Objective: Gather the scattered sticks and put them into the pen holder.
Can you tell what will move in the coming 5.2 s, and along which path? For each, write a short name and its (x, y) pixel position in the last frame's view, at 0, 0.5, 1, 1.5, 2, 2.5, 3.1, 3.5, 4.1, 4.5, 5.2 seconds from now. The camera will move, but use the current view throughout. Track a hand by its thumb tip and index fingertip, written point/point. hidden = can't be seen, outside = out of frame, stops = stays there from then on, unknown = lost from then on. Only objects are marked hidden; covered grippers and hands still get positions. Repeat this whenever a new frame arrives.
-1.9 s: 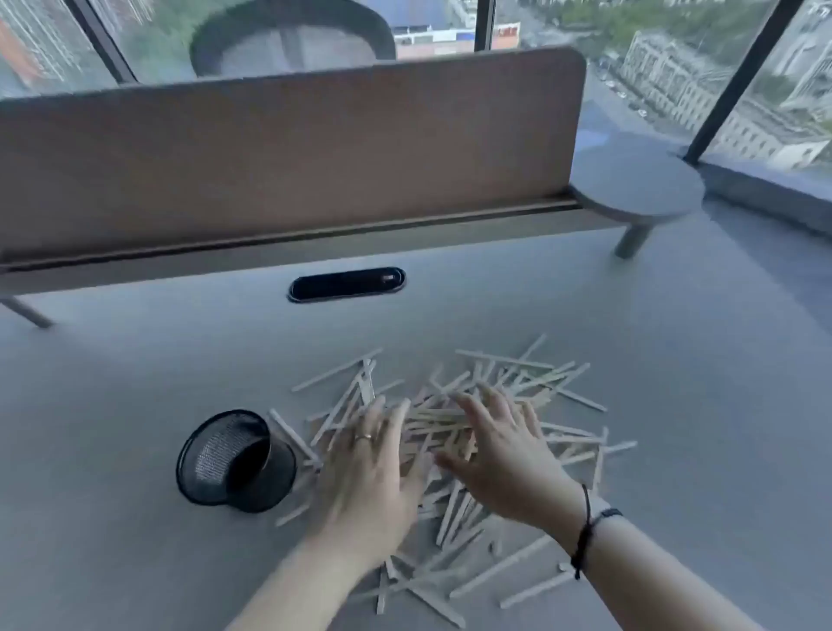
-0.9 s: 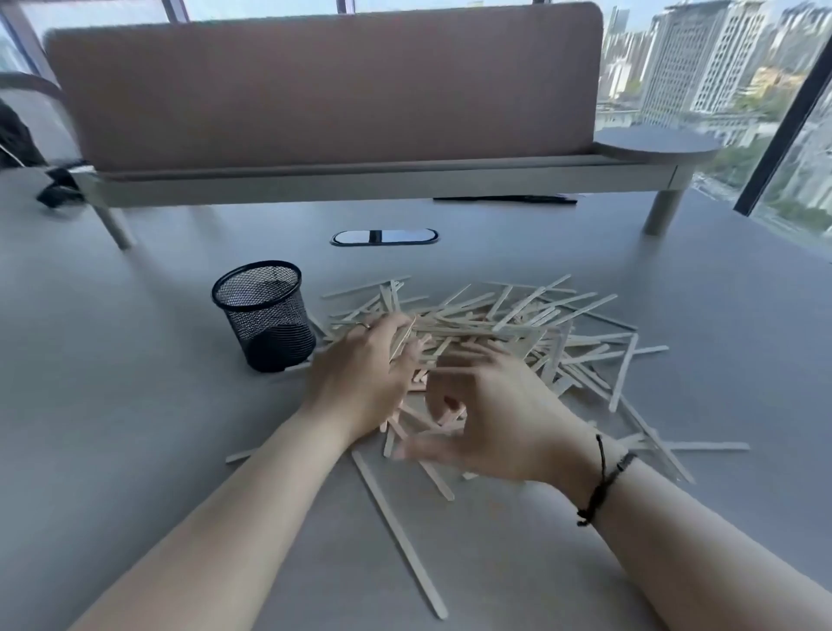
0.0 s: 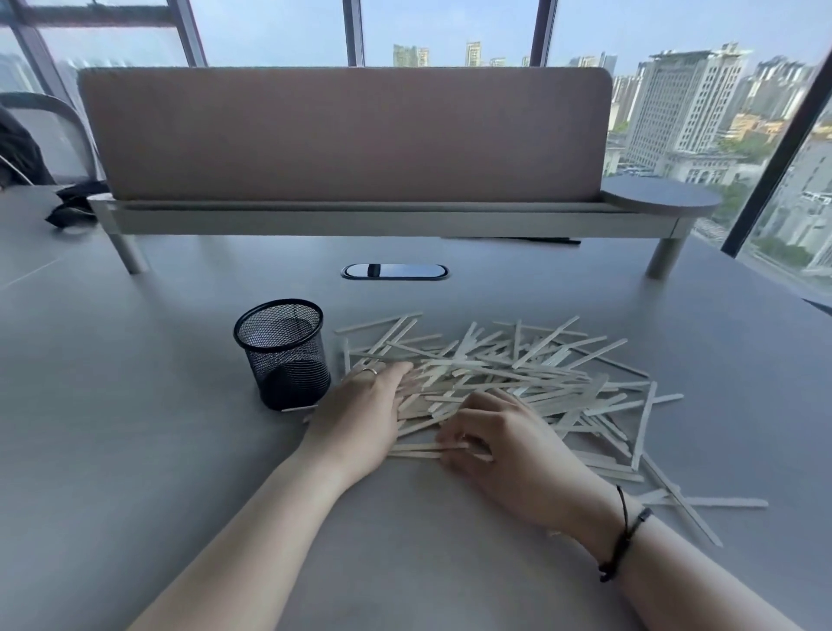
bunch of wooden sticks: (383, 371) (384, 359) (371, 350) (328, 345) (333, 359) (343, 360) (334, 356) (332, 355) (356, 380) (384, 397) (365, 389)
bunch of wooden sticks: (526, 384) (526, 384) (526, 384) (526, 384) (526, 384) (514, 390) (509, 374) (497, 383) (498, 347) (484, 331) (450, 356)
left hand: (392, 394)/(410, 354) (383, 361)/(389, 354) (388, 349)/(363, 366) (359, 320)/(348, 378) (371, 320)/(344, 382) (376, 323)/(342, 374) (368, 318)/(345, 372) (364, 315)/(341, 368) (394, 327)/(351, 386) (422, 340)/(396, 396) (380, 321)/(377, 378)
right hand: (442, 457)/(438, 443) (440, 456)/(437, 436) (438, 458)/(435, 434) (394, 506)/(397, 499) (484, 413)/(488, 386) (461, 403)/(494, 384) (466, 378)/(519, 377) (468, 395)/(513, 385) (450, 308)/(498, 351) (434, 299)/(480, 349) (402, 338)/(449, 384)

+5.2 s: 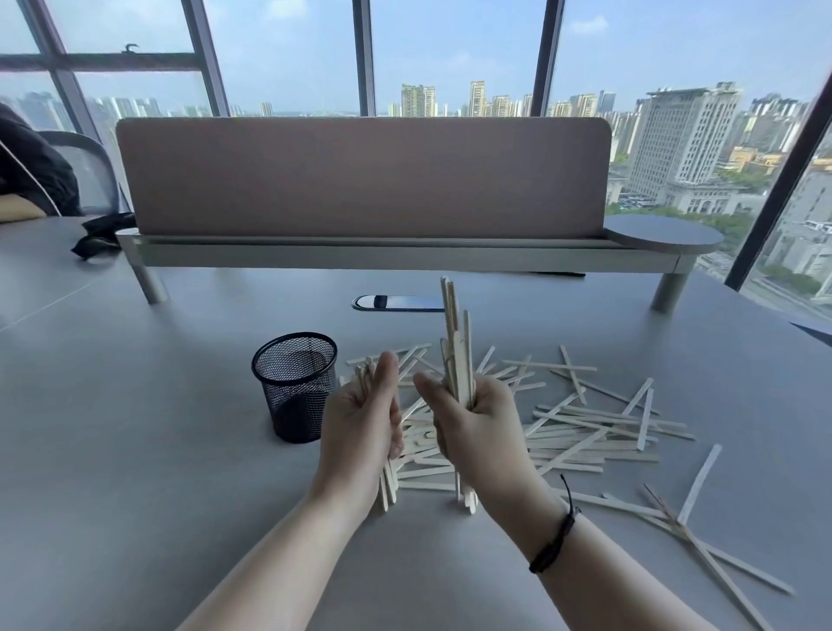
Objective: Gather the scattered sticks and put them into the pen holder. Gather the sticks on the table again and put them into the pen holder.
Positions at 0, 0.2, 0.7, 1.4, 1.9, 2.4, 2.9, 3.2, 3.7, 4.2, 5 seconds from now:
bunch of wooden sticks: (377, 423) (382, 425) (386, 423) (243, 283) (308, 368) stops
bunch of wooden sticks: (460, 390) (479, 416) (482, 444) (315, 257) (320, 368) stops
bunch of wooden sticks: hidden hidden hidden hidden hidden (412, 432) (448, 429) (461, 422) (429, 412) (442, 412) (459, 426)
bunch of wooden sticks: hidden hidden hidden hidden hidden (554, 436) (554, 436) (588, 443) (564, 438) (558, 442) (548, 448)
left hand: (394, 357)/(390, 413) (416, 358)/(394, 425) (434, 388)/(412, 434) (244, 206)/(252, 270) (294, 294)/(269, 274) (425, 506)/(391, 410) (526, 527)/(517, 424) (573, 513)/(561, 436) (472, 492)/(428, 390) (474, 476)/(418, 370) (494, 491)/(468, 396)
right hand: (415, 374)/(460, 419) (434, 392)/(468, 444) (428, 407)/(474, 453) (289, 195)/(315, 248) (312, 267)/(326, 265) (477, 498)/(475, 439) (601, 501)/(634, 434) (574, 503)/(591, 432) (462, 513)/(454, 435) (601, 390)/(623, 378) (492, 421)/(521, 424)

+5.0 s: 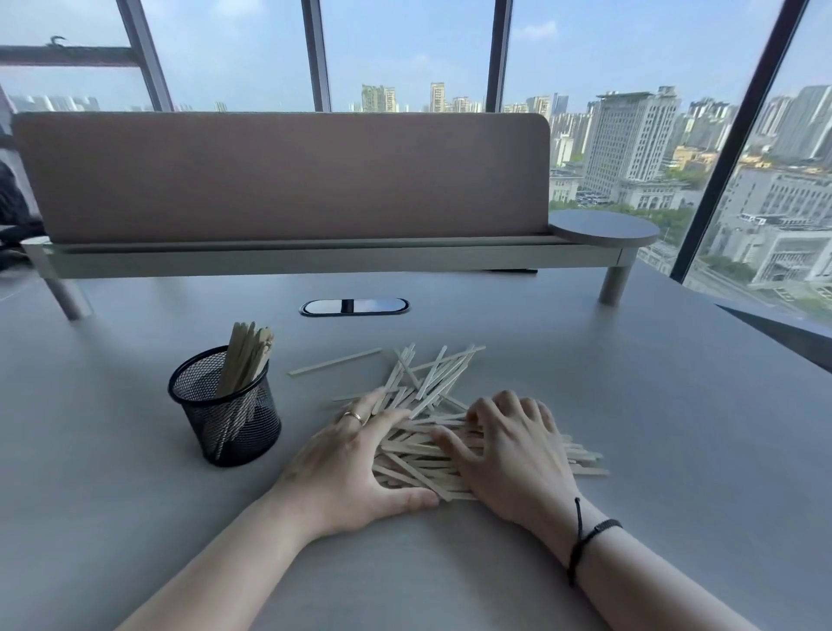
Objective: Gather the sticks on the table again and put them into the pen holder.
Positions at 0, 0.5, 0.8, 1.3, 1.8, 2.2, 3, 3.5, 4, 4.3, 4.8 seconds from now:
bunch of wooden sticks: (403, 436) (403, 437) (400, 439) (399, 442) (388, 446) (371, 431) (344, 389) (331, 384) (283, 365) (270, 382) (304, 422)
bunch of wooden sticks: (501, 449) (499, 451) (490, 448) (489, 445) (486, 445) (483, 445) (481, 444) (475, 450) (484, 442) stops
left hand: (438, 503)/(414, 402) (436, 497)/(414, 399) (437, 490)/(414, 416) (410, 466)/(401, 450) (370, 449)/(391, 447) (359, 433)/(367, 425) (353, 397)/(333, 419) (361, 407)/(340, 406) (315, 372)/(289, 411) (318, 381)/(278, 421) (345, 387)/(313, 445)
right hand: (436, 428)/(470, 428) (422, 458)/(445, 425) (416, 448)/(446, 433) (414, 455)/(436, 422) (431, 467)/(443, 406) (435, 452)/(460, 380) (428, 464)/(439, 419) (417, 480)/(441, 437) (396, 474)/(445, 433) (397, 473)/(446, 436) (398, 475)/(439, 438)

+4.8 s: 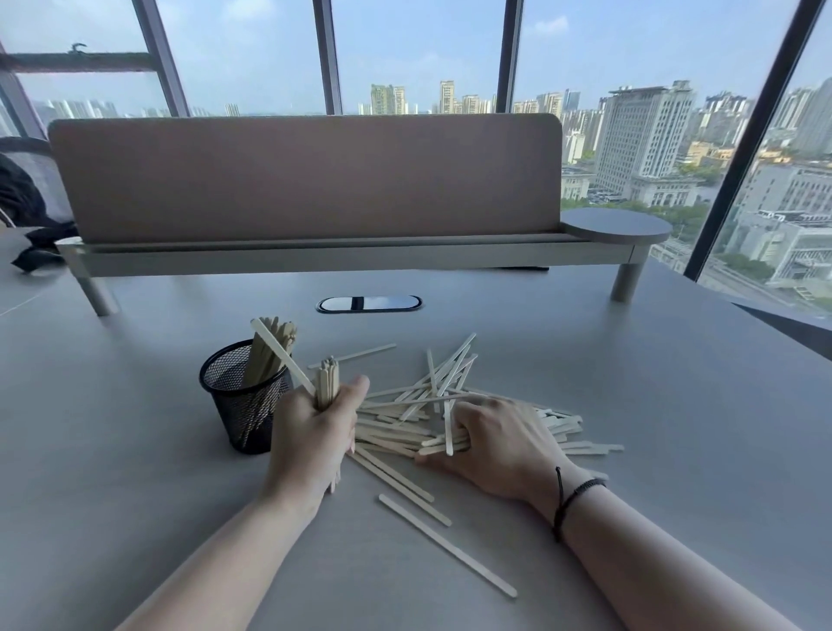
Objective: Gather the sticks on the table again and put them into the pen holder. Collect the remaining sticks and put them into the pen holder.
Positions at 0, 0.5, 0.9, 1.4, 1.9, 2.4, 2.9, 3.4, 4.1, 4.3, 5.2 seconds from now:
bunch of wooden sticks: (326, 410) (337, 412) (340, 407) (335, 408) (346, 413) (405, 493) (376, 446) (347, 423) (243, 336) (178, 289) (250, 370)
bunch of wooden sticks: (501, 436) (503, 434) (506, 431) (504, 431) (493, 417) (524, 375) (513, 412) (486, 429) (357, 366) (266, 284) (267, 370)
left hand: (364, 378)/(336, 432) (370, 390)/(362, 431) (373, 389)/(338, 431) (371, 376)/(331, 430) (385, 386)/(333, 437) (475, 542)/(403, 489) (433, 456)/(378, 447) (398, 401)/(369, 444) (267, 278)/(235, 353) (175, 222)/(191, 280) (422, 504)/(405, 385)
right hand: (415, 463)/(454, 428) (423, 450)/(481, 435) (422, 441)/(495, 432) (417, 452)/(494, 433) (433, 457)/(480, 426) (470, 308)/(530, 348) (455, 367)/(506, 404) (432, 387)/(471, 430) (301, 308)/(350, 347) (224, 196)/(252, 254) (450, 385)/(464, 363)

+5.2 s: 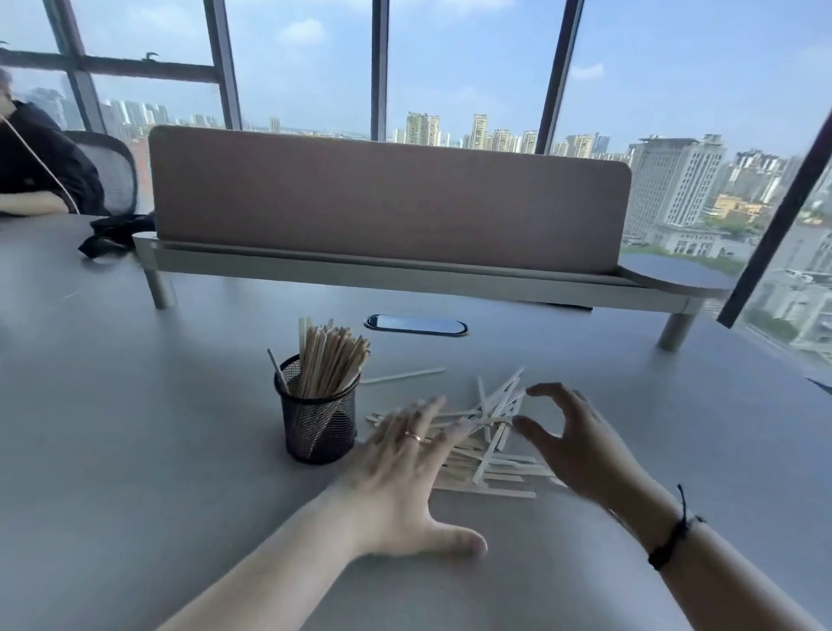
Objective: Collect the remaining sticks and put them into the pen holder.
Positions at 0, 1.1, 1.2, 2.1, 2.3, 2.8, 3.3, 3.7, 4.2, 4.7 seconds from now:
bunch of wooden sticks: (449, 449) (465, 450) (472, 450) (468, 471) (472, 466) (463, 471) (462, 474) (473, 462) (464, 458) (457, 442)
bunch of wooden sticks: (501, 436) (529, 453) (532, 454) (520, 459) (532, 463) (537, 473) (542, 478) (544, 477) (535, 474) (530, 481)
left hand: (488, 539)/(468, 413) (487, 403)/(458, 382) (509, 413)/(478, 397) (515, 519)/(490, 425) (514, 515)/(488, 423) (506, 495)/(484, 435) (524, 501)/(489, 457) (515, 468)/(474, 454) (487, 462)/(450, 470) (492, 462)/(428, 452)
right hand: (512, 418)/(524, 397) (540, 474)/(544, 455) (542, 474)/(543, 455) (499, 438)/(492, 404) (512, 426)/(513, 432) (501, 480)/(500, 453) (504, 463)/(514, 452) (518, 456)/(515, 442) (506, 485)/(514, 415) (511, 498)/(524, 397)

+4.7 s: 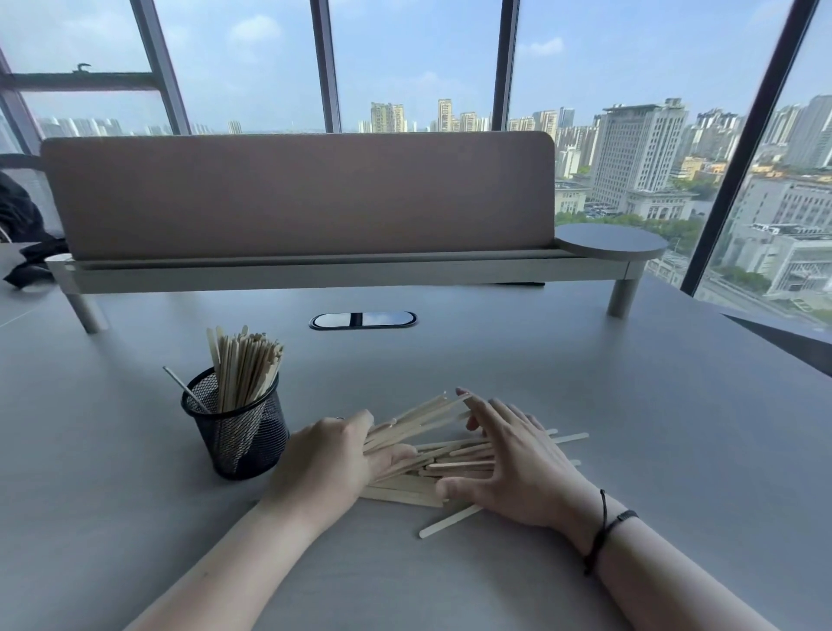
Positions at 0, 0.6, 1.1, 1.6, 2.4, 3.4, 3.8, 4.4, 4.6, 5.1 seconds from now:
bunch of wooden sticks: (377, 438) (313, 372) (339, 441) (293, 413) (286, 412) (270, 398) (270, 417) (265, 423) (267, 420) (300, 452)
bunch of wooden sticks: (462, 468) (452, 474) (452, 472) (443, 470) (446, 472) (454, 472) (452, 471) (450, 438) (448, 414) (437, 401)
left hand: (417, 454)/(353, 452) (356, 367)/(325, 425) (384, 392)/(348, 448) (331, 360)/(299, 419) (320, 370)/(288, 418) (298, 353)/(279, 422) (308, 385)/(282, 456) (301, 391)/(277, 466) (309, 385)/(276, 461) (347, 401)/(305, 469)
right hand: (436, 489)/(455, 383) (433, 525)/(438, 411) (418, 539)/(418, 411) (399, 518)/(416, 456) (386, 522)/(432, 458) (392, 507)/(442, 475) (388, 493)/(430, 469) (408, 446)/(447, 440) (402, 412)/(461, 423) (394, 357)/(435, 418)

